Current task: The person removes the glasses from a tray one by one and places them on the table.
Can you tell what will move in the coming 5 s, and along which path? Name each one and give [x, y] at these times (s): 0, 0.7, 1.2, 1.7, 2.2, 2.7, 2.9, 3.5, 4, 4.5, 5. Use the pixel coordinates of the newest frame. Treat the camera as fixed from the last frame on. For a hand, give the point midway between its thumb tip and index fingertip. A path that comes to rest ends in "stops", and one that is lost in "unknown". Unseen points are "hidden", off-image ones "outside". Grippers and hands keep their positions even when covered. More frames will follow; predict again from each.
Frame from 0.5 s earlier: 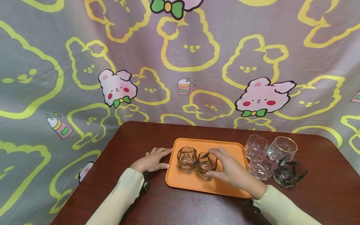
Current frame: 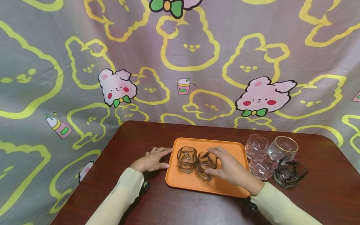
smoky faceted glass tumbler: [206, 166] [208, 166] [221, 165] [251, 175] [279, 191] [275, 191] [274, 190] [273, 189] [270, 194] stops
right hand: [206, 160] [206, 162] [219, 162] [249, 172] [274, 189] [272, 189] [272, 189] [271, 186] [270, 181] [243, 168] [215, 159]

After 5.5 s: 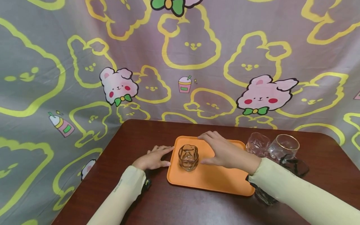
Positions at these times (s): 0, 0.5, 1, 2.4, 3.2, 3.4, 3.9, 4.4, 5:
smoky faceted glass tumbler: [188, 157] [188, 157] [188, 157] [198, 152] [234, 152] [249, 154] [291, 167] [327, 199] hidden
right hand: [198, 151] [189, 151] [185, 153] [197, 150] [232, 149] [246, 150] [290, 165] [332, 195] unknown

